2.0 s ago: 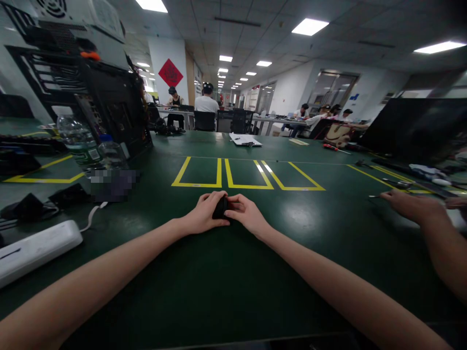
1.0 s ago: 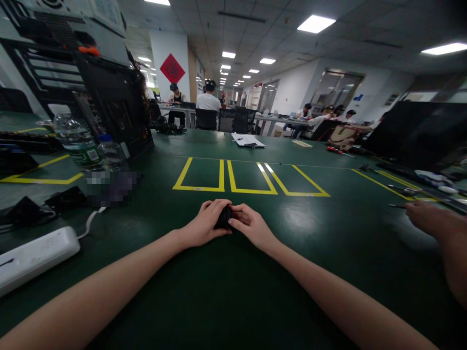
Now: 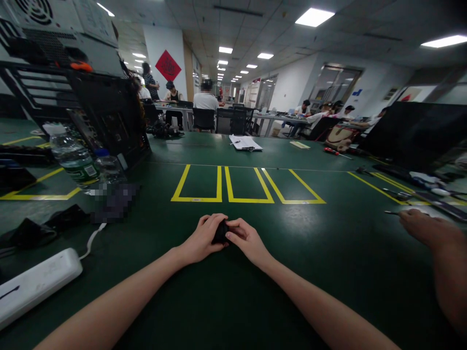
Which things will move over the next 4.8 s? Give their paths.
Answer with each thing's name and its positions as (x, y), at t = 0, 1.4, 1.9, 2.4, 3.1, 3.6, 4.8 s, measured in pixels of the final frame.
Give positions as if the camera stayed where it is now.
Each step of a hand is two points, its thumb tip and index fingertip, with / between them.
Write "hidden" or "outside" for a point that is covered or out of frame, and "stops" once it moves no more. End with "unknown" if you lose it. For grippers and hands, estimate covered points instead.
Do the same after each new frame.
right hand: (229, 235)/(227, 226) (229, 233)/(226, 224) (230, 233)/(227, 226) (228, 236)/(227, 226) (227, 240)/(226, 228) (227, 239)/(225, 228) (227, 245)/(226, 233)

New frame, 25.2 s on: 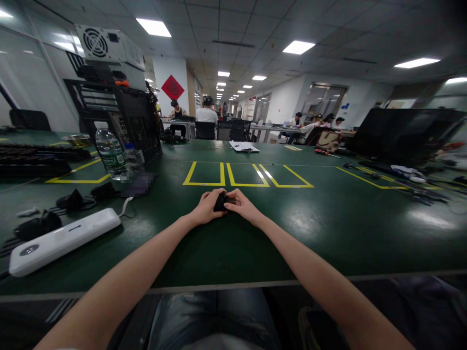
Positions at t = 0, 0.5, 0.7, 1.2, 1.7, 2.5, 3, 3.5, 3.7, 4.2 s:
black computer mouse: (220, 202) (220, 201) (220, 202) (221, 202) (221, 201) (223, 200) (223, 199) (175, 225) (138, 237) (106, 251)
left hand: (226, 212)/(228, 192) (226, 212)/(228, 193) (226, 212)/(227, 192) (226, 213)/(227, 193) (226, 212)/(228, 192) (227, 207)/(225, 192) (227, 209)/(225, 193) (181, 238)/(186, 212) (146, 248)/(155, 218) (114, 261)/(123, 230)
right hand: (227, 206)/(227, 197) (227, 206)/(227, 197) (227, 206)/(228, 197) (227, 206)/(227, 197) (228, 203)/(227, 196) (229, 211)/(233, 196) (231, 213)/(233, 203) (182, 238)/(182, 214) (149, 253)/(147, 222) (104, 259)/(118, 237)

